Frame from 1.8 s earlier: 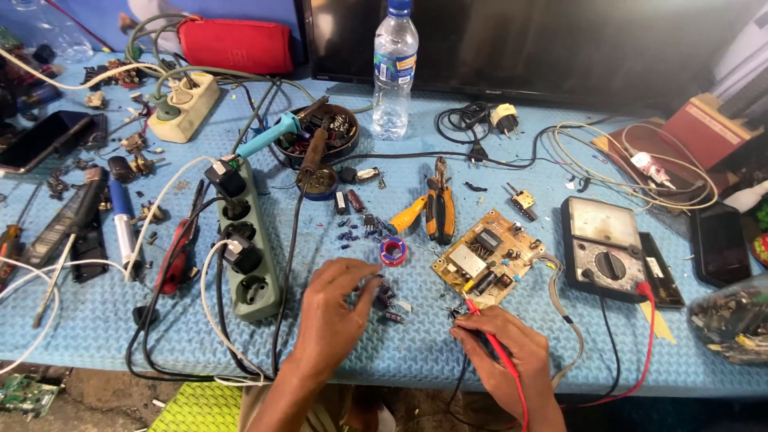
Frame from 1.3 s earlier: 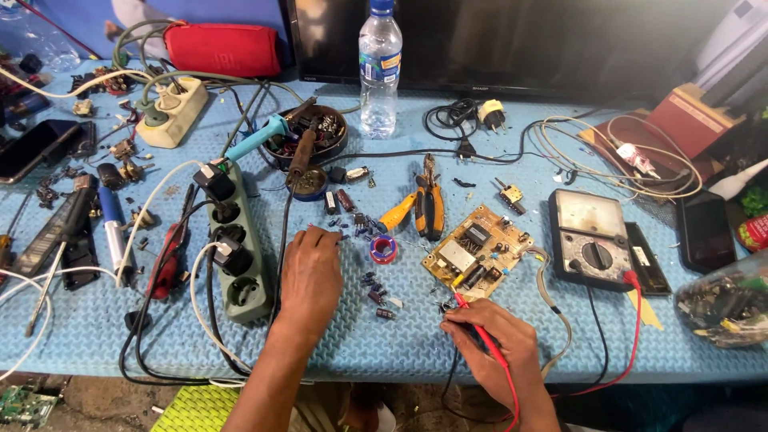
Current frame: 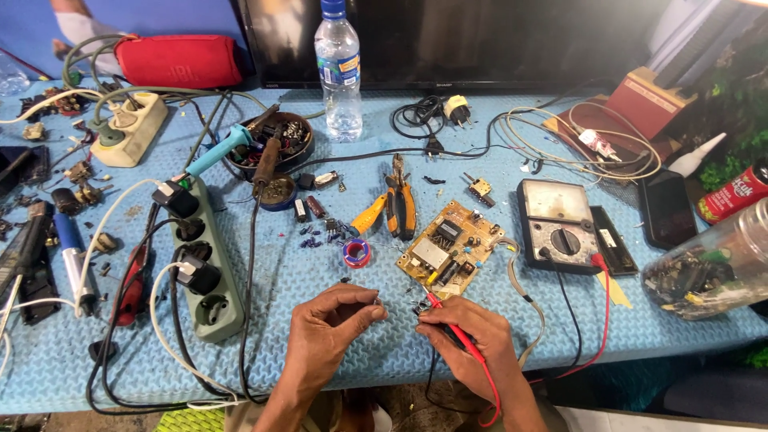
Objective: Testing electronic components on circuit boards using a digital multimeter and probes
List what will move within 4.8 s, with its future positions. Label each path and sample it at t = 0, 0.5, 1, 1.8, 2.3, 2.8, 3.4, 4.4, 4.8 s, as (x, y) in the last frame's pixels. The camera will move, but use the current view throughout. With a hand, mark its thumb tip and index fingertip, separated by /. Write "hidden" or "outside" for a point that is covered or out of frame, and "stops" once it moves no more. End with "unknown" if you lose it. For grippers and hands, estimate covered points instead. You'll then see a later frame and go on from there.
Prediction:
red multimeter probe: (457, 330) (456, 333) (448, 333) (448, 335) (446, 337) (449, 338) (440, 343) stops
black multimeter probe: (444, 329) (436, 326) (424, 327) (422, 328) (411, 324) stops
small dark capacitor: (378, 300) (401, 312) (400, 314) (400, 315) (399, 315) (395, 312) stops
left hand: (380, 311)/(379, 301) (397, 320)/(400, 312) (397, 323)/(402, 310) (397, 324)/(403, 311) (396, 322)/(401, 316) (392, 319)/(399, 313) (389, 319)/(396, 310) (388, 322)/(392, 317) (388, 322)/(394, 319)

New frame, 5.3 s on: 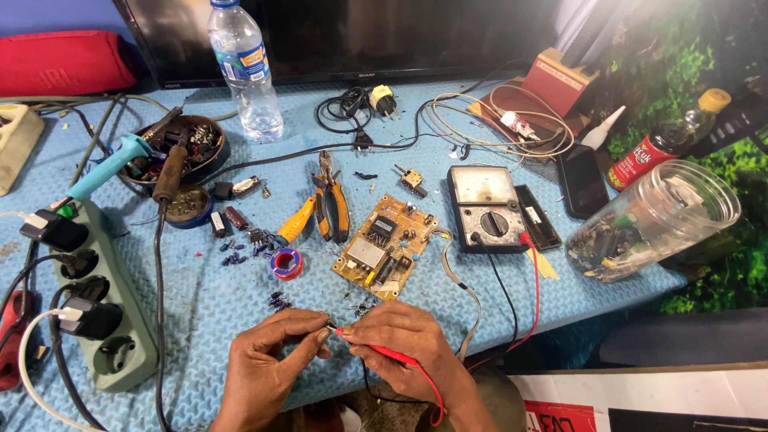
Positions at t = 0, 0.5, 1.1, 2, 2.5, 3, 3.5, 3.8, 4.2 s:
red multimeter probe: (378, 348) (379, 349) (377, 350) (377, 348) (378, 347) (377, 349) (379, 349) (386, 340) (391, 330)
black multimeter probe: (343, 338) (345, 341) (345, 343) (344, 341) (344, 340) (343, 340) (345, 341) (344, 338) (375, 331)

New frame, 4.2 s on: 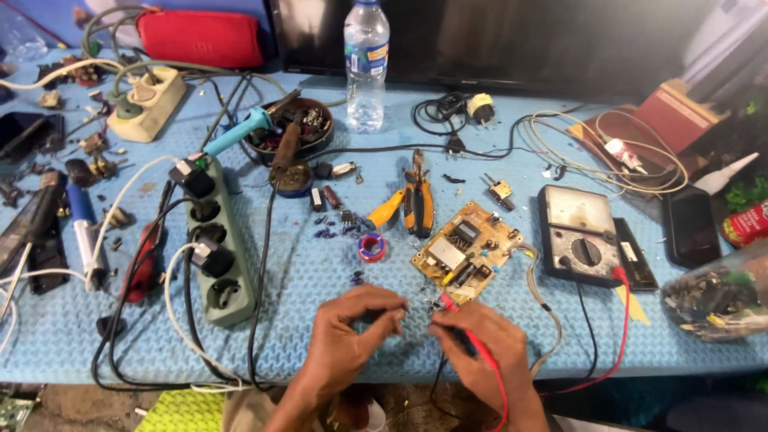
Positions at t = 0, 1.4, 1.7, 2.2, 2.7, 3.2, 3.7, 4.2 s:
red multimeter probe: (469, 332) (487, 320) (487, 321) (488, 326) (484, 331) (477, 336) (477, 338) (471, 342)
black multimeter probe: (454, 330) (467, 318) (470, 318) (467, 320) (460, 321) (441, 321) (434, 319) (431, 322)
small dark capacitor: hidden hidden hidden (403, 291) (419, 307) (423, 311) stops
left hand: (398, 313)/(405, 309) (320, 239)/(314, 224) (319, 234)/(318, 230) (399, 300)/(403, 285) (413, 316)/(423, 300) (415, 319)/(425, 307) (413, 318)/(423, 305) (421, 320)/(429, 309)
right hand: (429, 334)/(432, 320) (448, 319)/(455, 303) (448, 321)/(454, 305) (449, 322)/(450, 310) (444, 328)/(446, 313) (437, 336)/(441, 318) (437, 338)/(441, 322) (432, 340)/(437, 331)

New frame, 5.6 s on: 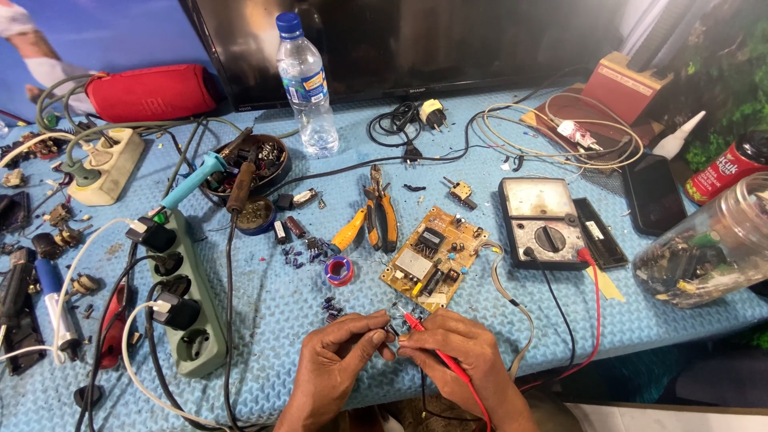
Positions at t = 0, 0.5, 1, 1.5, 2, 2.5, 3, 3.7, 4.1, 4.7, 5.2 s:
red multimeter probe: (438, 349) (440, 354) (433, 361) (431, 363) (433, 360) (434, 360) (438, 346) (444, 329) stops
black multimeter probe: (395, 335) (396, 340) (394, 338) (391, 340) (394, 335) (393, 335) (396, 339) (427, 330) stops
small dark capacitor: (388, 325) (384, 322) (385, 323) (384, 324) (384, 323) (383, 324) (385, 323) (327, 300) (341, 303) hidden hidden
left hand: (381, 334)/(391, 321) (379, 333)/(388, 321) (379, 332)/(387, 320) (378, 331)/(387, 322) (377, 332)/(386, 319) (378, 333)/(385, 318) (379, 333)/(387, 320) (321, 314)/(322, 299) (341, 310)/(339, 296) (305, 268)/(308, 264) (315, 265)/(311, 264)
right hand: (398, 351)/(401, 343) (412, 351)/(399, 337) (398, 361)/(392, 354) (398, 363)/(386, 349) (401, 362)/(391, 345) (403, 359)/(391, 344) (395, 365)/(400, 333) (408, 337)/(411, 318) (409, 340)/(411, 320) (414, 341)/(413, 318) (410, 342)/(413, 324)

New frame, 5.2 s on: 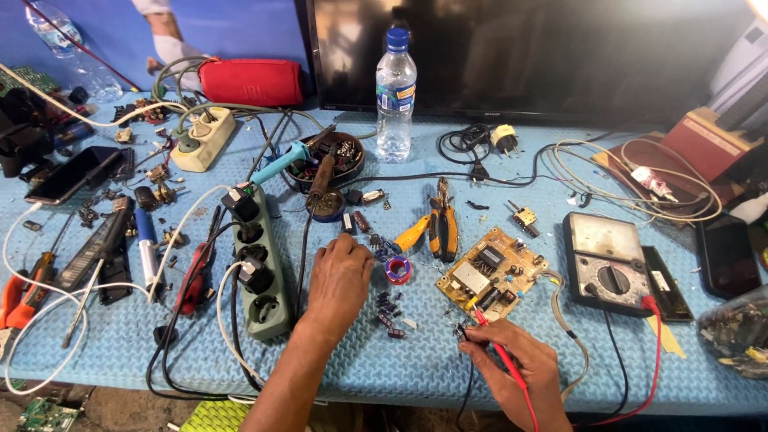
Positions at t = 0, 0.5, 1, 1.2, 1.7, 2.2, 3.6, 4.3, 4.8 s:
red multimeter probe: (499, 349) (497, 349) (494, 347) (496, 343) (494, 344) (502, 352) (504, 364) stops
small dark capacitor: hidden hidden hidden hidden hidden (420, 292) (455, 338) stops
left hand: (372, 261)/(367, 259) (363, 257)/(362, 251) (348, 261)/(361, 249) (354, 262)/(363, 249) (358, 261)/(363, 251) (416, 303)/(417, 287) (448, 345)/(454, 331) (452, 351)/(451, 338) (451, 351)/(452, 336)

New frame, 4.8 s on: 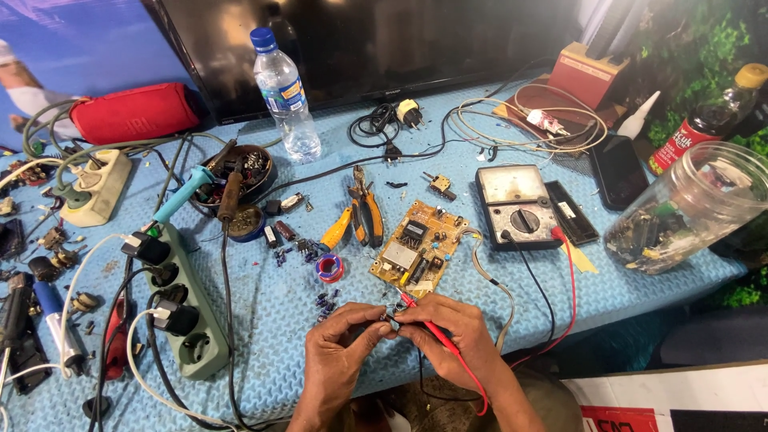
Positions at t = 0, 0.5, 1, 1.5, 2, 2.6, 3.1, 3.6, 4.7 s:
black multimeter probe: (402, 323) (398, 325) (397, 329) (402, 333) (401, 333) (402, 335) (403, 334) (402, 334) (418, 321)
left hand: (386, 328)/(385, 313) (385, 327)/(384, 314) (384, 325)/(383, 316) (386, 325)/(385, 317) (385, 326)/(384, 320) (385, 328)/(385, 322) (387, 327)/(386, 323) (386, 326)/(384, 327) (304, 313)/(300, 298)

